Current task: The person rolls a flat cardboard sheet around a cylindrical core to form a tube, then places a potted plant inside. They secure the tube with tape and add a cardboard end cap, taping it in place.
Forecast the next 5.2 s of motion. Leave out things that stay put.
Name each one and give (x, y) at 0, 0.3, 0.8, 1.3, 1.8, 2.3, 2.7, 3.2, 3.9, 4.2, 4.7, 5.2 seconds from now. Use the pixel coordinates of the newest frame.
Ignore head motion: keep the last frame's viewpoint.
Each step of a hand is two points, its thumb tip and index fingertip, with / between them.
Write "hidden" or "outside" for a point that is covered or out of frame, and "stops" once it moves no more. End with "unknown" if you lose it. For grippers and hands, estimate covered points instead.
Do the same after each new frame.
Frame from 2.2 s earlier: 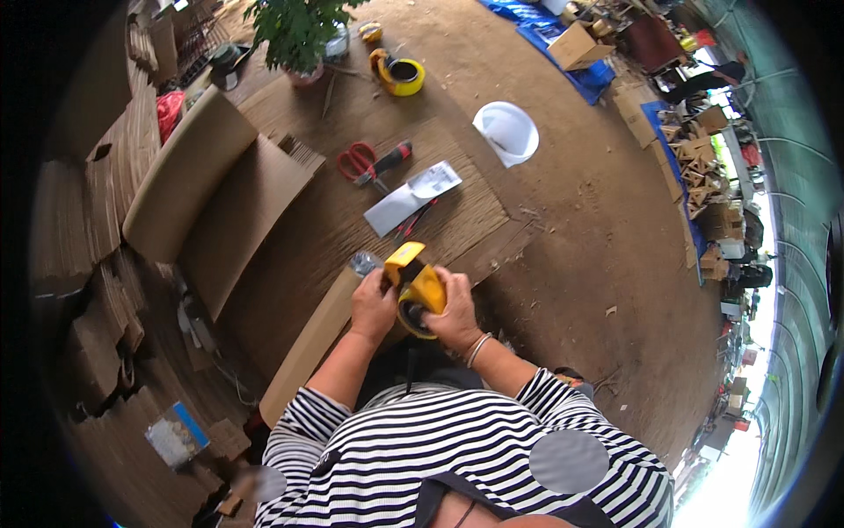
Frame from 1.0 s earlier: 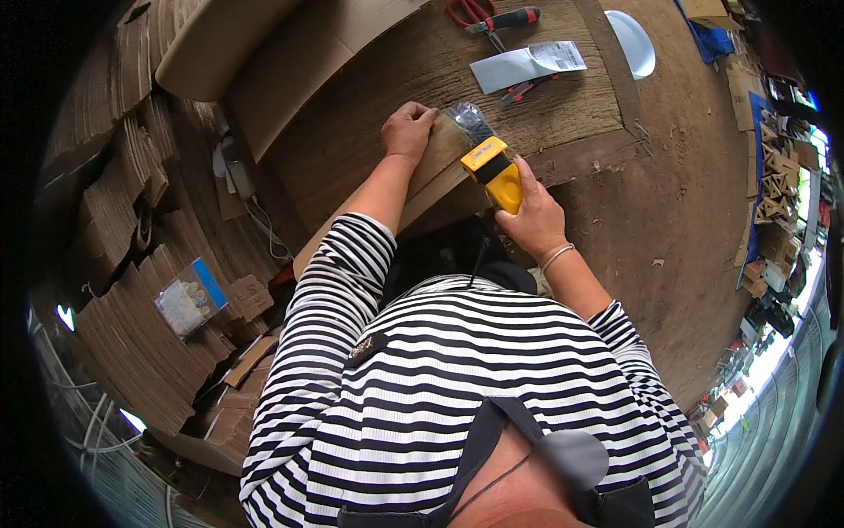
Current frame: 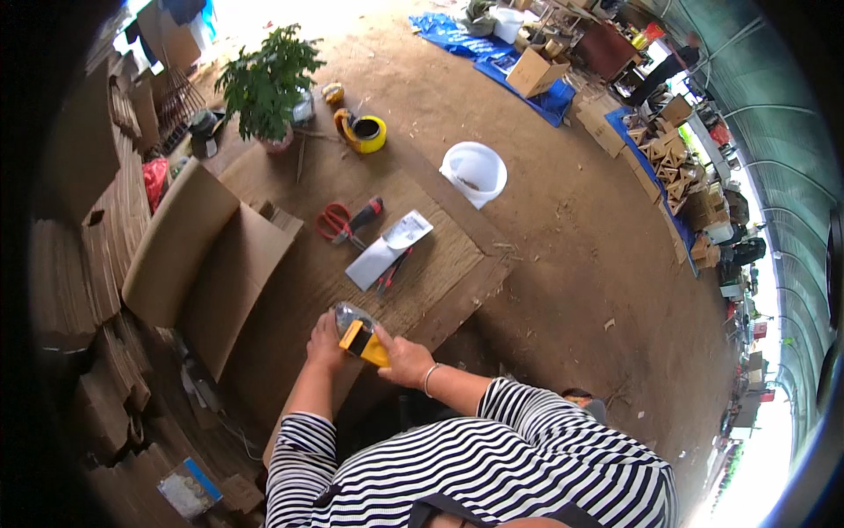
yellow tape dispenser: (365, 345) (374, 359) (409, 369) (340, 330) (365, 341) (391, 363) (342, 342) (369, 348) (360, 340) (331, 322) (376, 354) (387, 358)
rolled cardboard tube with plant inside: (326, 385) (325, 383) (329, 379) (296, 366) (290, 353) (312, 375) (296, 373) (296, 365) (270, 350) (268, 344) (312, 385) (305, 371)
left hand: (350, 349)/(329, 309) (355, 346)/(331, 309) (350, 349)/(327, 304) (320, 337)/(294, 292) (319, 330)/(288, 287) (347, 355)/(338, 322) (341, 354)/(311, 307) (317, 342)/(303, 299) (300, 331)/(276, 286) (296, 326)/(278, 284) (344, 364)/(320, 314) (327, 349)/(297, 306)
right hand: (380, 371)/(375, 325) (397, 388)/(381, 350) (425, 387)/(410, 358) (354, 353)/(341, 318) (382, 362)/(368, 331) (411, 385)/(394, 354) (361, 367)/(346, 333) (388, 369)/(370, 340) (379, 363)/(363, 332) (345, 339)/(333, 313) (394, 377)/(377, 346) (406, 380)/(388, 351)

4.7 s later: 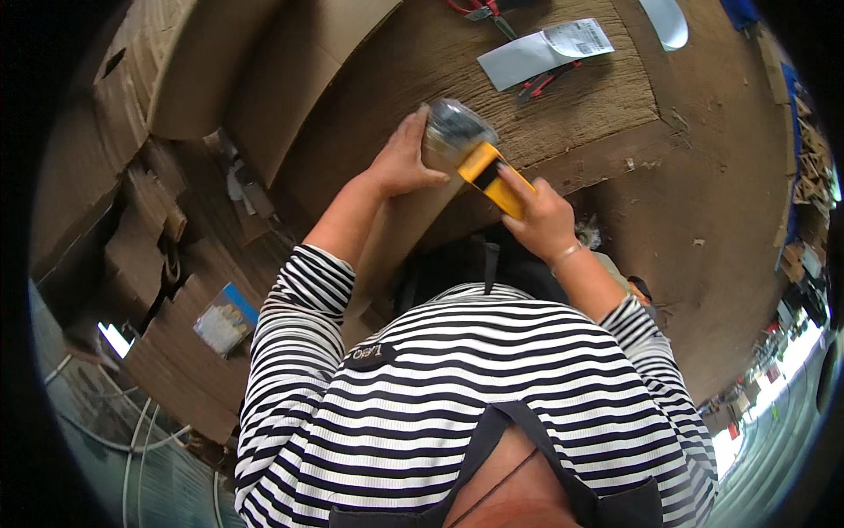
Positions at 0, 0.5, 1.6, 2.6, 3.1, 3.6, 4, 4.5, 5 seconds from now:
yellow tape dispenser: (493, 180) (505, 188) (431, 112) (466, 150) (587, 194) (486, 159) (557, 146) (540, 141) (488, 183)
rolled cardboard tube with plant inside: (400, 219) (387, 197) (340, 165) (389, 189) (402, 193) (398, 200) (402, 195) (387, 151) (384, 151)
left hand: (444, 178)/(423, 106) (425, 155)/(391, 92) (373, 124)/(348, 70) (423, 151)/(394, 85) (444, 163)/(420, 99) (485, 202)/(456, 137) (487, 200)/(479, 136) (481, 140)/(453, 80) (489, 132)/(459, 76)
right hand: (506, 214)/(501, 171) (519, 222)/(511, 180) (451, 136)/(435, 100) (481, 174)/(474, 137) (597, 216)/(603, 166) (524, 177)/(492, 145) (587, 161)/(560, 135) (547, 144)/(539, 117) (491, 194)/(483, 173)

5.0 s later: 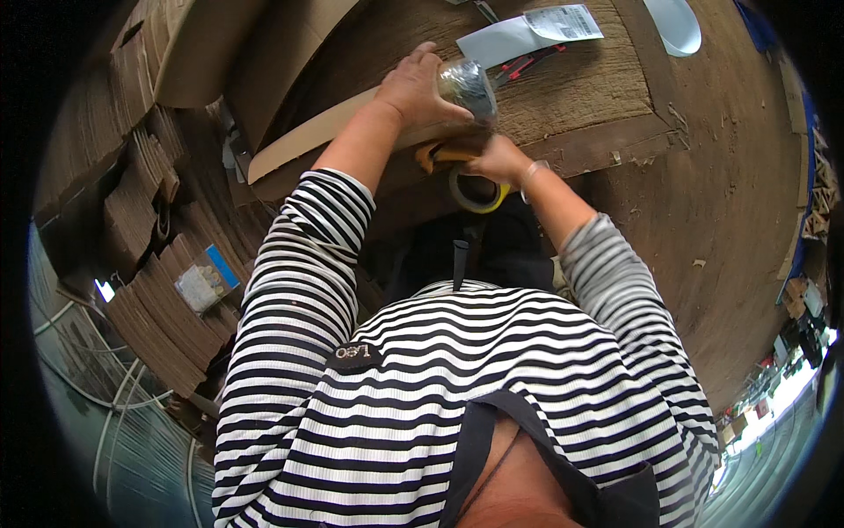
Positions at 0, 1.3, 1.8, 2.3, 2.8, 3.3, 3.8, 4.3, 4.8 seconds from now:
yellow tape dispenser: (464, 169) (543, 134) (498, 244) (475, 243) (523, 241) (601, 217) (717, 228) (635, 258) (588, 316)
rolled cardboard tube with plant inside: (359, 129) (378, 175) (380, 158) (362, 140) (385, 123) (311, 223) (496, 292) (479, 384) (462, 383)
left hand: (463, 116)/(438, 61) (475, 187)/(468, 116) (474, 157)/(467, 96) (442, 146)/(436, 84) (274, 174)/(277, 143) (241, 194)/(232, 174) (509, 244)/(542, 155) (461, 401)/(479, 379) (471, 300)/(518, 217)
right hand: (465, 179)/(462, 159) (551, 137)/(534, 103) (501, 253)/(496, 218) (480, 251)/(473, 217) (527, 271)/(540, 230) (605, 240)/(634, 188) (721, 266)/(757, 204) (635, 309)/(688, 207) (601, 343)/(639, 326)

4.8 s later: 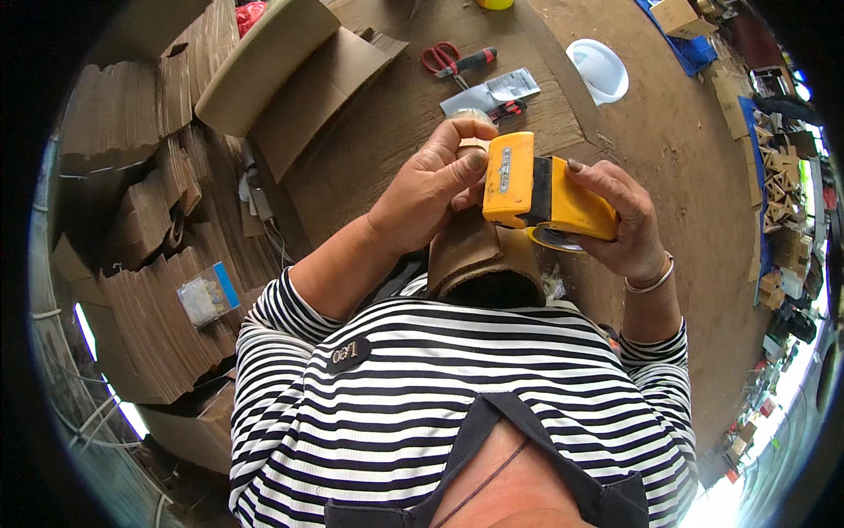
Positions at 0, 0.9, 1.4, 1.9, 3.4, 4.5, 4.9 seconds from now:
yellow tape dispenser: (543, 193) (549, 220) (521, 198) (503, 192) (435, 180) (462, 216) (453, 141)
rolled cardboard tube with plant inside: (477, 243) (466, 210) (454, 200) (470, 212) (359, 226) (385, 215) (352, 224)
left hand: (481, 141)/(494, 135) (412, 259)/(415, 248) (421, 286)/(427, 280) (452, 274)/(476, 256) (322, 273)/(332, 253) (363, 273)/(344, 238) (323, 265)/(307, 230)
right hand: (563, 233)/(565, 166) (563, 241)/(542, 180) (533, 210)/(507, 160) (509, 207)/(476, 161) (440, 184)/(401, 152) (461, 217)/(424, 208) (458, 150)/(440, 121)

